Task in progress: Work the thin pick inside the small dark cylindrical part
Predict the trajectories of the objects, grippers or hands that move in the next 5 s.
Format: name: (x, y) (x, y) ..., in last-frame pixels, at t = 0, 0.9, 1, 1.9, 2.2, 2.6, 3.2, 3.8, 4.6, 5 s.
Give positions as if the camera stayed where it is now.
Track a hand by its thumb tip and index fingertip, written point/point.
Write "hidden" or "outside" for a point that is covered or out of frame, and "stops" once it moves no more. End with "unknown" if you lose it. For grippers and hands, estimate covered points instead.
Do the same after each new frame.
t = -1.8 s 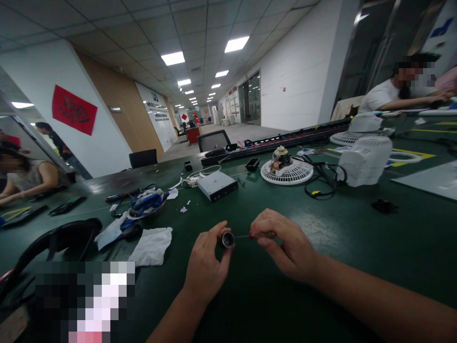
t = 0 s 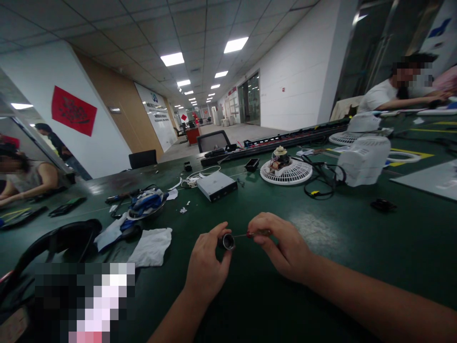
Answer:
small dark cylindrical part: (227, 241) (230, 245) (230, 244) (230, 246) (228, 250) (222, 238) (230, 241) (232, 237) (219, 235) (206, 233)
thin red-handled pick: (251, 233) (253, 242) (251, 238) (254, 237) (259, 228) (274, 222) (266, 221) (256, 237) (257, 230) (236, 196)
small round metal insert: hidden hidden hidden hidden (244, 246) (241, 242) (236, 239) (235, 236) hidden hidden
left hand: (228, 246)/(228, 225) (229, 249)/(230, 225) (230, 248)/(230, 224) (232, 247)/(235, 232) (225, 252)/(235, 238) (224, 240)/(222, 225) (232, 245)/(230, 223) (231, 244)/(234, 222) (217, 237)/(220, 224) (207, 234)/(204, 221)
right hand: (256, 240)/(251, 240) (257, 245)/(251, 246) (255, 243)/(249, 244) (258, 239)/(252, 241) (255, 230)/(252, 235) (245, 242)/(236, 231) (239, 241)/(236, 240) (236, 240)/(234, 246) (240, 254)/(222, 237) (235, 199)/(229, 197)

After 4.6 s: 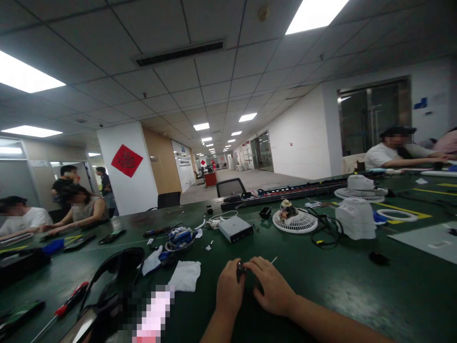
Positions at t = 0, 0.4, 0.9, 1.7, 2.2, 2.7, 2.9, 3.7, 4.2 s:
small dark cylindrical part: (240, 270) (230, 267) (229, 266) (232, 272) stops
thin red-handled pick: (270, 266) (253, 235) (258, 252) (246, 258) (247, 259) (249, 258) (249, 258) (248, 257) (245, 261)
left hand: (239, 271)/(241, 260) (231, 267)/(228, 256) (231, 266)/(228, 260) (237, 274)/(237, 266) stops
right hand: (258, 287)/(243, 269) (253, 238)/(248, 236) (260, 238)/(261, 247) (244, 250)/(244, 256) (245, 250)/(246, 257) (246, 249)/(247, 258) (245, 250)/(246, 259) (244, 250)/(245, 259) (242, 253)/(243, 262)

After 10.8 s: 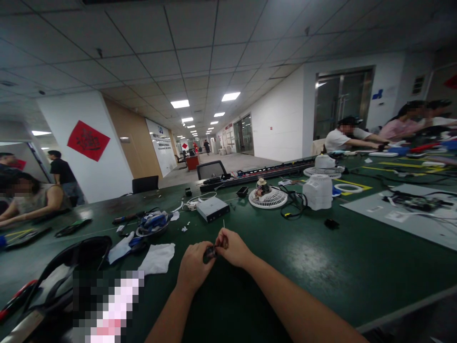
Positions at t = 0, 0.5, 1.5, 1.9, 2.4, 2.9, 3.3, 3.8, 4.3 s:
small dark cylindrical part: (209, 253) (210, 250) (207, 245) (201, 244) (204, 246) (206, 247) (207, 247) (208, 249) (209, 251)
left hand: (211, 257)/(214, 249) (211, 255)/(213, 247) (209, 249)/(210, 242) (203, 246)/(202, 240) (205, 249)/(205, 242) stops
right hand: (218, 252)/(220, 243) (213, 250)/(219, 239) (212, 236)/(215, 239) (225, 221)/(220, 230) (219, 232)/(220, 234) (220, 226)/(223, 236) stops

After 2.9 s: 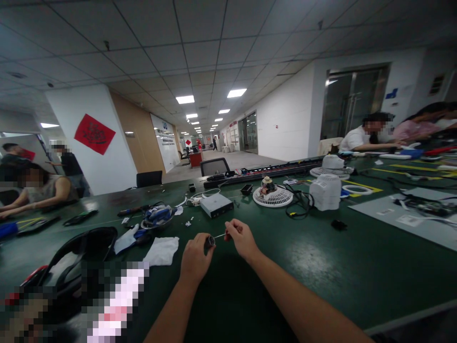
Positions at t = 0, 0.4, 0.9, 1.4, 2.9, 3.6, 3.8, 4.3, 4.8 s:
thin red-handled pick: (228, 233) (228, 233) (230, 236) (228, 236) (255, 235) (274, 228) (269, 231) (233, 237) (230, 237)
small round metal insert: hidden hidden hidden hidden (236, 238) (248, 226) (244, 234) (219, 240) hidden
right hand: (225, 222)/(227, 233) (225, 222)/(228, 233) (225, 224)/(229, 235) (224, 225)/(229, 236) (237, 237)/(231, 237) (250, 228)/(247, 221) (245, 234)/(244, 232) (222, 243)/(219, 240) (223, 240)/(223, 238)

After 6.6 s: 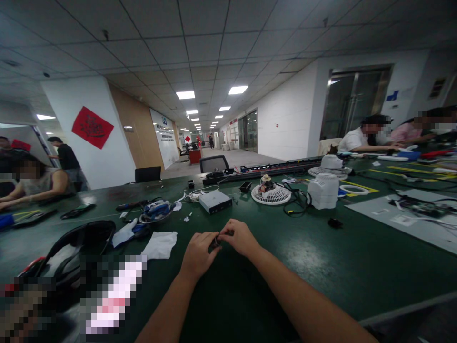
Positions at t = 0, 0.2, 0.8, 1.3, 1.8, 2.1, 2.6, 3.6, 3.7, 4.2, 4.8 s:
small dark cylindrical part: (214, 244) (215, 245) (214, 239) (210, 233) (207, 231) (212, 233) stops
thin red-handled pick: (229, 232) (229, 233) (232, 224) (251, 214) (227, 234) (232, 231) (226, 233) (228, 222) stops
left hand: (218, 246)/(221, 235) (218, 248)/(222, 236) (212, 243)/(217, 227) (211, 237)/(208, 218) (210, 235)/(205, 216) (211, 238)/(213, 222) (211, 236)/(208, 219) stops
right hand: (219, 237)/(220, 236) (219, 242)/(220, 238) (227, 224)/(222, 221) (247, 205)/(241, 214) (217, 234)/(211, 231) (219, 240)/(214, 239) (222, 236)/(215, 228) (227, 215)/(226, 221) stops

